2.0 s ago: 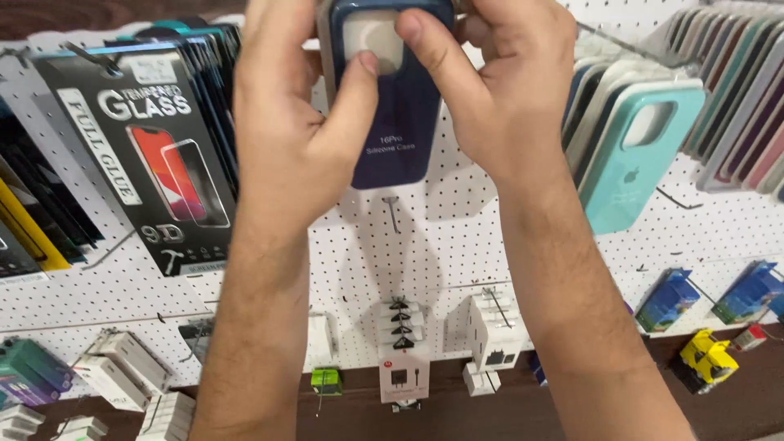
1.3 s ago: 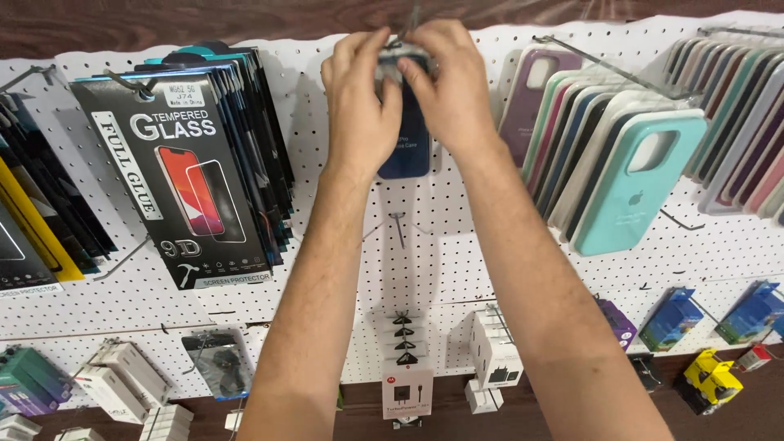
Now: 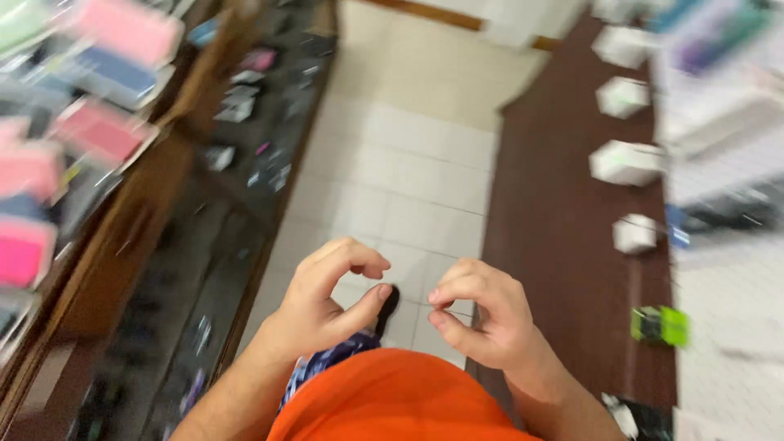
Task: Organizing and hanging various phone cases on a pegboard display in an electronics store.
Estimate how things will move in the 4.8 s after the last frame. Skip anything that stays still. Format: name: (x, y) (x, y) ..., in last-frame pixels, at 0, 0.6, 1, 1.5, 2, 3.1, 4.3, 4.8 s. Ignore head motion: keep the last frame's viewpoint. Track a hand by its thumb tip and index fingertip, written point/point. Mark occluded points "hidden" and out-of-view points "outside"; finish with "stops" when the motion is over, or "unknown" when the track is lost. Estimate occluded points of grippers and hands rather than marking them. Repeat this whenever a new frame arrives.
left hand: (386, 283)/(384, 271) (213, 250)/(207, 231) (146, 241)/(132, 209) (19, 292)/outside outside outside outside outside
right hand: (433, 308)/(435, 301) (231, 293)/(218, 282) (108, 235)/(93, 216) (43, 281)/(14, 275) (2, 302)/(8, 269) outside outside outside

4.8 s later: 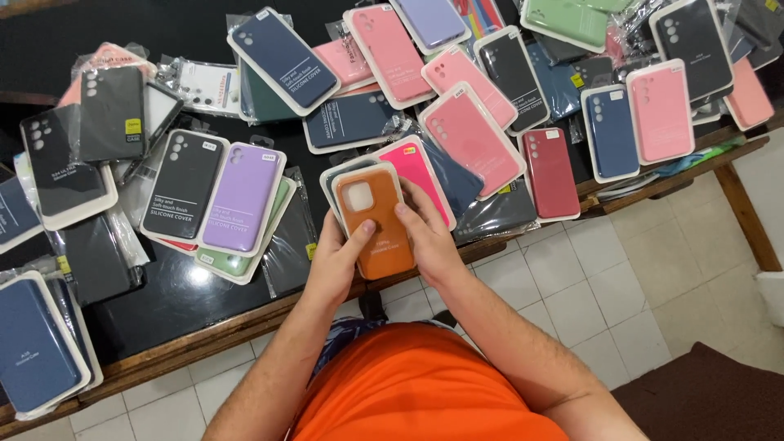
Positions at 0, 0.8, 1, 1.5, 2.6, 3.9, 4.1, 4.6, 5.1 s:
black silicone phone case: hidden (434, 204) (479, 204) (644, 287) outside outside outside outside outside
dark teal silicone phone case: (333, 190) (422, 217) (459, 218) (638, 283) outside outside outside outside outside
orange silicone phone case: (374, 223) (388, 226) (411, 224) (594, 269) outside outside outside outside outside
left hand: (373, 221)/(351, 194) (379, 216)/(372, 198) (402, 216)/(401, 197) (601, 264)/(593, 244) outside outside outside outside outside
right hand: (400, 201)/(397, 176) (427, 196)/(416, 185) (475, 199)/(463, 192) (645, 276)/(648, 264) outside outside outside outside outside

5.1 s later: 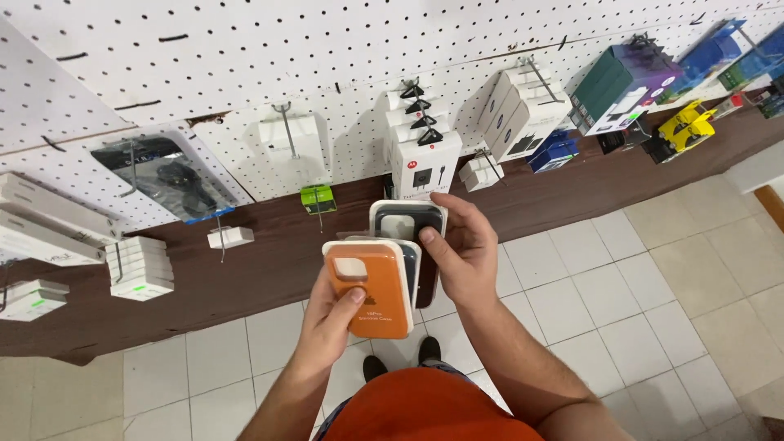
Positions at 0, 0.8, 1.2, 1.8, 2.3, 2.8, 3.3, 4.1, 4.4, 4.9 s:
black silicone phone case: (413, 249) (487, 120) outside hidden hidden hidden hidden hidden hidden hidden
dark teal silicone phone case: (410, 272) (427, 205) (497, 119) outside outside (548, 88) (402, 207) (468, 195) (531, 137) (420, 97)
orange silicone phone case: (370, 289) (380, 224) (428, 127) outside outside (465, 128) (362, 232) (283, 296) (300, 290) (351, 278)
left hand: (359, 289)/(363, 255) (371, 223)/(361, 186) (421, 78)/(442, 65) outside outside (467, 134)/(455, 55) (346, 238)/(349, 213) (269, 254)/(299, 273) (290, 254)/(312, 269) (326, 252)/(340, 261)
right hand: (426, 230)/(435, 199) (520, 88)/(520, 48) outside unknown

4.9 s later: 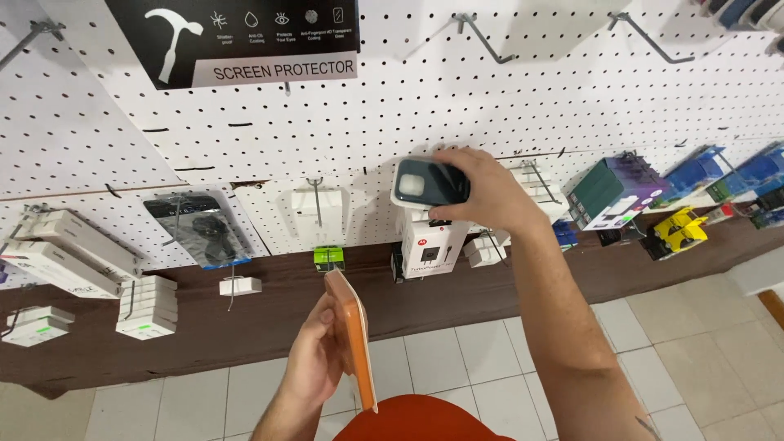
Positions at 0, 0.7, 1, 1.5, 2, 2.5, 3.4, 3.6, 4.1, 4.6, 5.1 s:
dark teal silicone phone case: (434, 183) (426, 193) (432, 195) (438, 193) (438, 193) (458, 184) (497, 199) (496, 198) (461, 218) (437, 229) (452, 240)
orange silicone phone case: (353, 339) (373, 327) (399, 304) (517, 259) (468, 267) (415, 242) (458, 183) (458, 183) (474, 188) stops
left hand: (333, 311)/(344, 322) (340, 306)/(359, 299) (358, 292)/(373, 270) (426, 278)/(426, 271) (391, 278)/(391, 271) (353, 244)/(346, 229) (431, 199)/(372, 179) (422, 200)/(363, 179) (441, 251)/(451, 230) (395, 232)/(425, 243) (451, 270)/(451, 247)
right hand: (433, 218)/(431, 158) (424, 225)/(423, 171) (435, 224)/(438, 171) (453, 270)/(469, 213) (463, 216)/(463, 175) (454, 213)/(474, 167) (495, 224)/(512, 189) (493, 221)/(510, 189) (458, 262)/(485, 205) (482, 250)/(466, 226) (481, 237)/(453, 225)

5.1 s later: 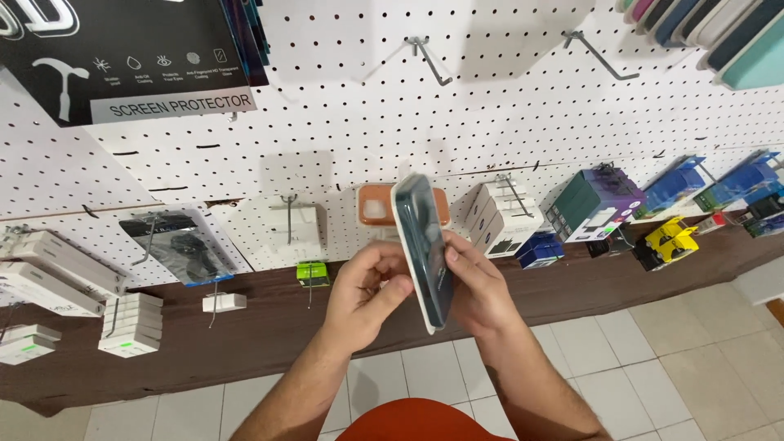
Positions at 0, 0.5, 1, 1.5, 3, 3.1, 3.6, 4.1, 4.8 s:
dark teal silicone phone case: (424, 251) (417, 237) (402, 254) (472, 167) hidden hidden outside stops
orange silicone phone case: (390, 205) (390, 205) (390, 205) (390, 205) (390, 205) (390, 205) (390, 205) (434, 241) (492, 367)
left hand: (413, 281)/(415, 258) (381, 249)/(394, 238) (370, 240)/(395, 234) (423, 184)/(426, 114) outside outside (375, 242)/(360, 220) (376, 236)/(342, 204) (421, 278)/(423, 240)
right hand: (450, 248)/(423, 236) (449, 265)/(436, 241) (419, 290)/(417, 243) (483, 162)/(539, 61) outside outside (451, 212)/(458, 184) (441, 242)/(472, 196) (438, 292)/(449, 236)

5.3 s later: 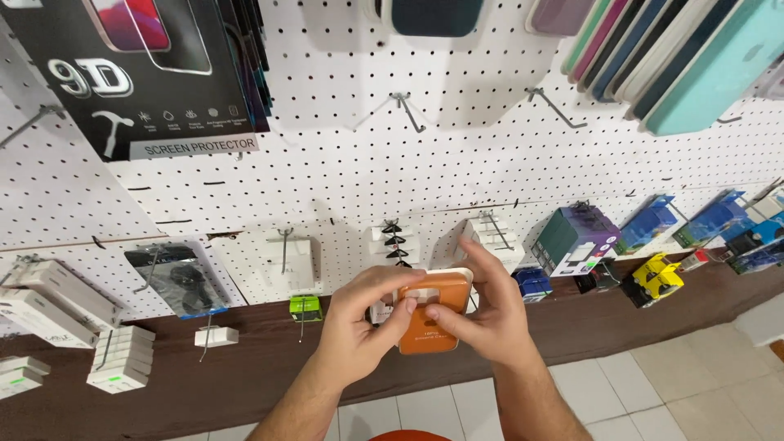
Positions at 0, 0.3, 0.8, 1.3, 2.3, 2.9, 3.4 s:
orange silicone phone case: (432, 311) (425, 291) (487, 273) (422, 265) outside outside outside
left hand: (409, 299)/(421, 275) (391, 280)/(372, 229) (402, 293)/(393, 242) (402, 276)/(388, 219) unknown
right hand: (431, 309)/(457, 243) (439, 297)/(447, 232) (482, 244)/(418, 247) (450, 259)/(463, 218) outside outside outside

